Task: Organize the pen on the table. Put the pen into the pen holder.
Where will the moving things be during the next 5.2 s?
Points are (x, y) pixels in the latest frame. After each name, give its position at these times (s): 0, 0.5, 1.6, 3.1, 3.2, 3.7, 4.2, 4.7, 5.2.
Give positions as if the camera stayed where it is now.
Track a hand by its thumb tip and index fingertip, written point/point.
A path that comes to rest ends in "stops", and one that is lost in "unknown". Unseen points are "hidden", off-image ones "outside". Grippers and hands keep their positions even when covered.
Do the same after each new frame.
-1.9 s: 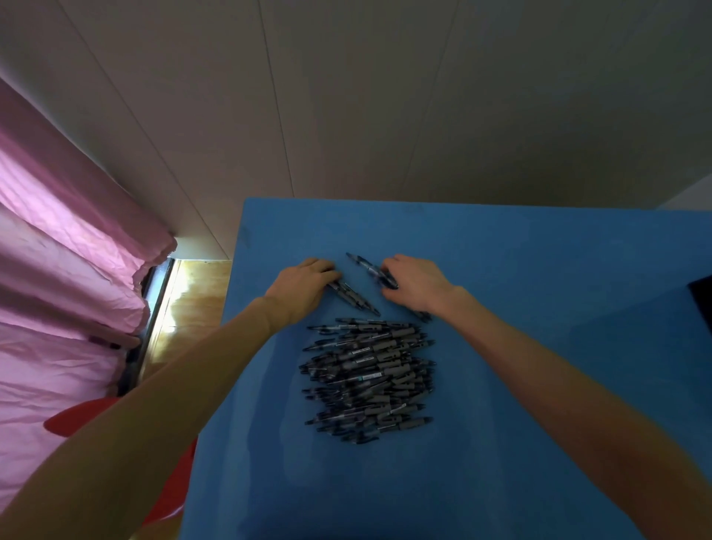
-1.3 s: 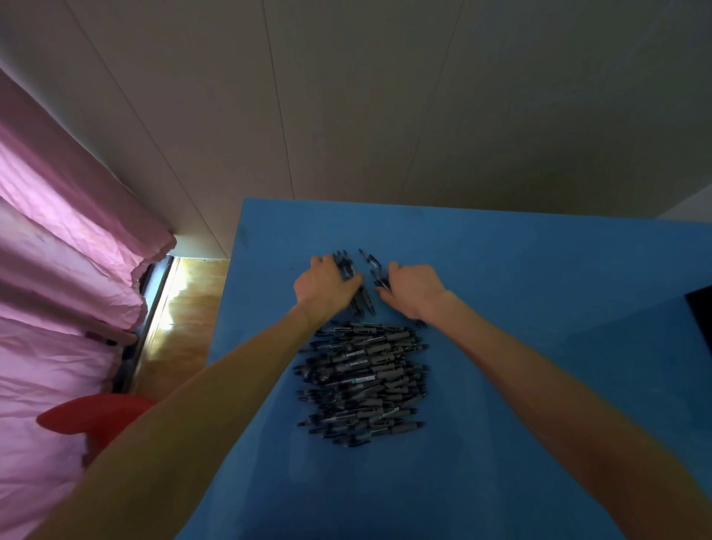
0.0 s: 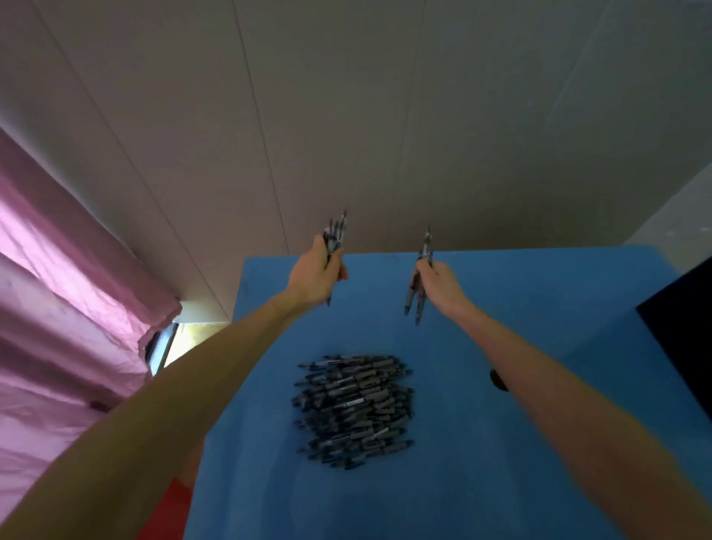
bunch of black gel pens: (333, 247) (401, 285) outside outside outside outside outside outside outside
bunch of black gel pens: (422, 275) (533, 291) outside outside outside outside outside outside outside
left hand: (339, 250)/(335, 255) (411, 283)/(413, 277) outside outside outside outside outside outside outside
right hand: (418, 264)/(414, 287) (528, 273)/(510, 298) outside outside outside outside outside outside outside

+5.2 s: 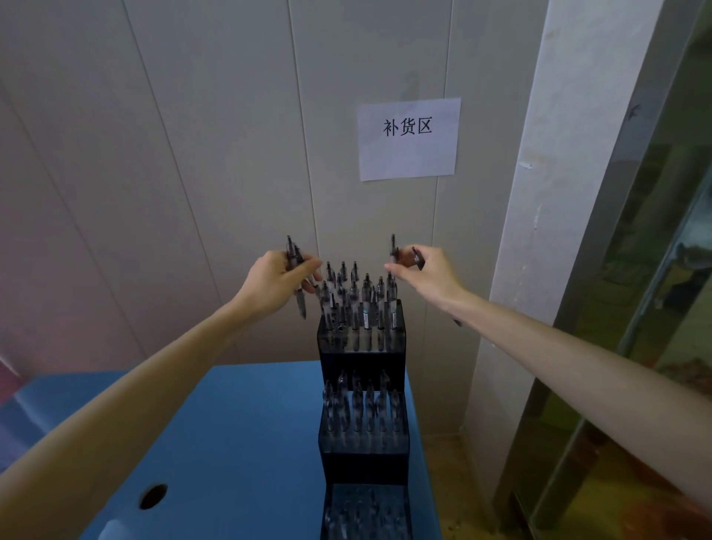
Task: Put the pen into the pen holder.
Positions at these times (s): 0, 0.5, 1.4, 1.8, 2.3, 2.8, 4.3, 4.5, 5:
bunch of black gel pens: (297, 274) (305, 279) (315, 287) (296, 263) (321, 267) (308, 275) hidden hidden hidden
bunch of black gel pens: (406, 263) (415, 286) (399, 257) (393, 272) hidden hidden hidden hidden hidden
left hand: (317, 260)/(318, 276) (324, 269)/(325, 281) (339, 268)/(328, 286) (313, 247)/(316, 263) (335, 267)/(337, 280) (321, 279)/(321, 289) (341, 257)/(339, 288) (351, 259)/(341, 280) (339, 263)/(347, 290)
right hand: (385, 265)/(390, 266) (403, 297)/(399, 299) (387, 235)/(396, 269) (379, 254)/(394, 279) (383, 256)/(392, 275) (377, 252)/(391, 266) (364, 244)/(371, 252) (364, 242)/(372, 253) (361, 254)/(373, 257)

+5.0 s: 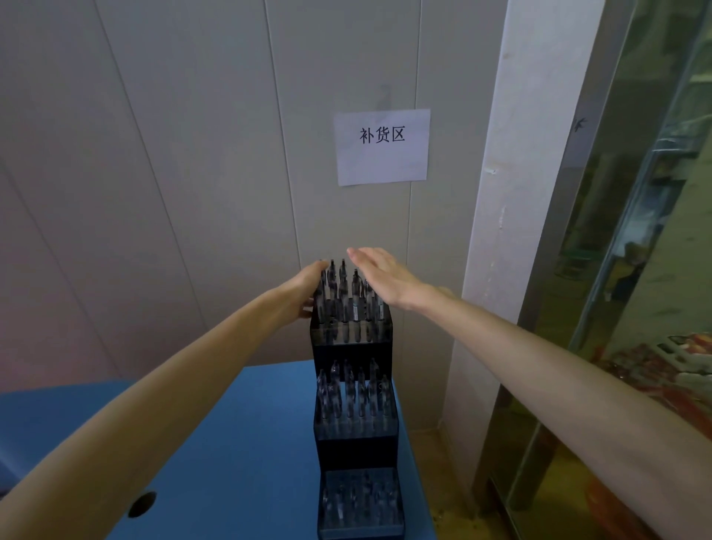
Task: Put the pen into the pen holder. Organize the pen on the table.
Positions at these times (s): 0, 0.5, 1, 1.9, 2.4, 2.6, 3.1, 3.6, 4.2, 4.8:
bunch of black gel pens: hidden hidden hidden hidden hidden hidden hidden outside (26, 448) (44, 457)
left hand: (326, 261)/(334, 287) (316, 274)/(285, 270) (231, 479)/(212, 404) outside outside outside outside outside outside outside/(2, 478)
right hand: (349, 250)/(358, 255) (351, 283)/(369, 254) (303, 433)/(330, 365) outside outside outside outside outside (18, 454)/(26, 455) (39, 464)/(48, 462)

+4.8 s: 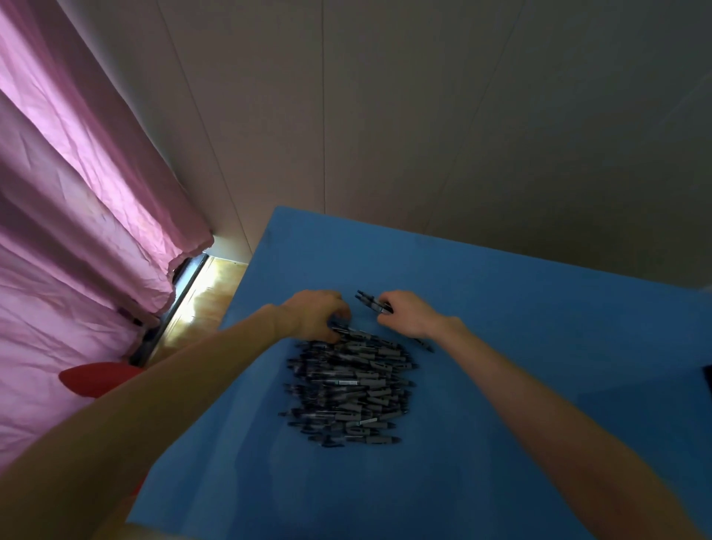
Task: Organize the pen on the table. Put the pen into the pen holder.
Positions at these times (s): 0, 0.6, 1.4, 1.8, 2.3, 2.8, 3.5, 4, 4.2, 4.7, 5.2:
bunch of black gel pens: (385, 311) (391, 305) (414, 311) (416, 310) (432, 308) (430, 312) (442, 317) (459, 316) (476, 316) (572, 336) outside
bunch of black gel pens: (358, 333) (367, 329) (387, 334) (392, 335) (397, 319) (408, 309) (423, 304) (400, 279) (403, 271) (471, 292) outside
left hand: (337, 336)/(345, 317) (355, 332)/(364, 313) (367, 325)/(387, 313) (381, 335)/(396, 318) (378, 310)/(383, 288) (414, 306)/(390, 275) (424, 315)/(409, 296) (408, 272)/(403, 277) (413, 263)/(413, 273) (489, 274)/(489, 281) outside
right hand: (381, 316)/(392, 318) (390, 311)/(396, 315) (405, 314)/(420, 310) (408, 314)/(423, 312) (419, 305)/(441, 304) (417, 300)/(444, 310) (436, 302)/(454, 311) (456, 305)/(463, 319) (471, 304)/(472, 319) (561, 313)/(547, 328) outside

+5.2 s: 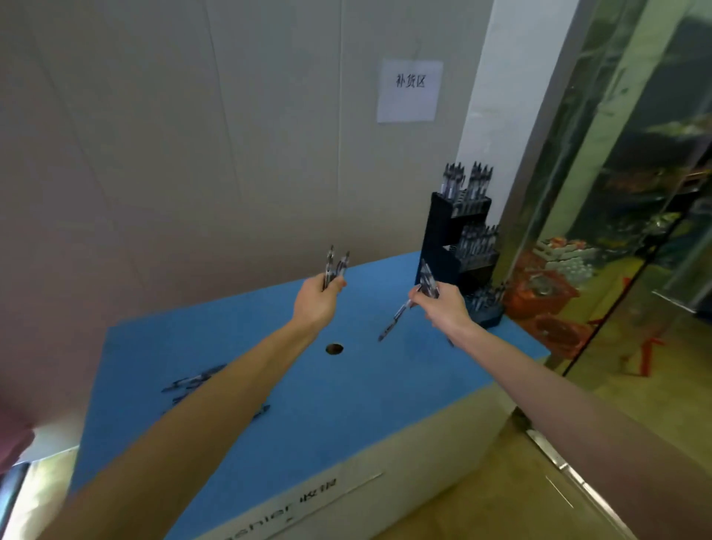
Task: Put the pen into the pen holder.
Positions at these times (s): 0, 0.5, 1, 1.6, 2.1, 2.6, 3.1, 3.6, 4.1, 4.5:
bunch of black gel pens: (426, 289) (564, 298) (635, 268) (555, 241) (513, 267) (507, 277) (507, 283) (504, 280) (510, 267) (523, 258)
bunch of black gel pens: (332, 275) (431, 275) (488, 244) (490, 248) (475, 268) (469, 278) (478, 278) (479, 276) (482, 277) (463, 264)
left hand: (340, 276)/(343, 286) (438, 273)/(437, 284) (496, 239)/(495, 247) (497, 249)/(495, 255) (481, 272)/(484, 276) (477, 284)/(477, 286) (485, 282)/(478, 293) (486, 274)/(483, 290) (486, 281)/(481, 289) (468, 261)/(471, 277)
right hand: (412, 294)/(411, 304) (551, 297)/(548, 306) (617, 267)/(617, 273) (548, 242)/(544, 240) (509, 270)/(501, 264) (505, 280)/(495, 277) (507, 284)/(495, 278) (503, 282)/(500, 283) (508, 271)/(503, 269) (515, 250)/(509, 261)

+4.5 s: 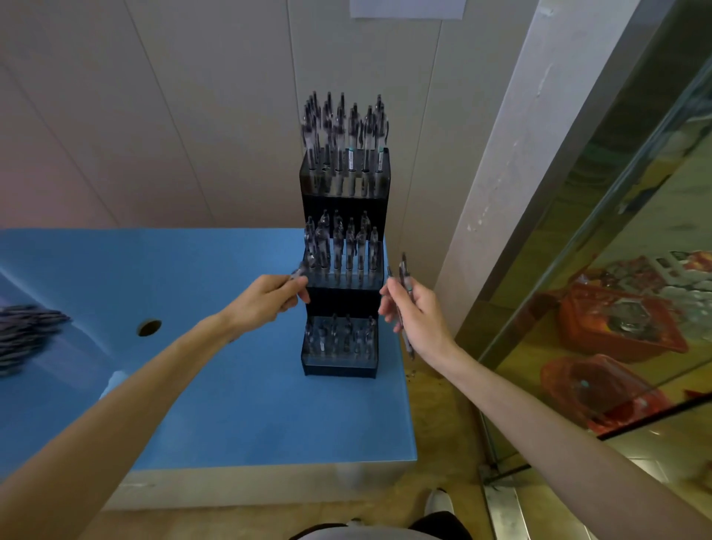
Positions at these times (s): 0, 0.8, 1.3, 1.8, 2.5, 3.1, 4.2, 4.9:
bunch of black gel pens: (405, 301) (379, 298) (365, 310) (357, 321) (348, 283) (330, 307) (351, 318) hidden
bunch of black gel pens: (295, 278) (274, 290) (287, 292) (297, 290) (289, 288) (266, 291) (307, 310) (311, 323)
left hand: (302, 276)/(305, 303) (276, 286)/(286, 285) (290, 298)/(303, 296) (301, 300)/(313, 299) (296, 295)/(310, 300) (270, 283)/(275, 296) (302, 318)/(310, 313) (299, 327)/(308, 319)
right hand: (390, 282)/(381, 296) (358, 294)/(361, 296) (348, 318)/(349, 310) (344, 326)/(347, 317) (342, 261)/(345, 249) (326, 308)/(329, 301) (351, 302)/(345, 314) (357, 304)/(357, 303)

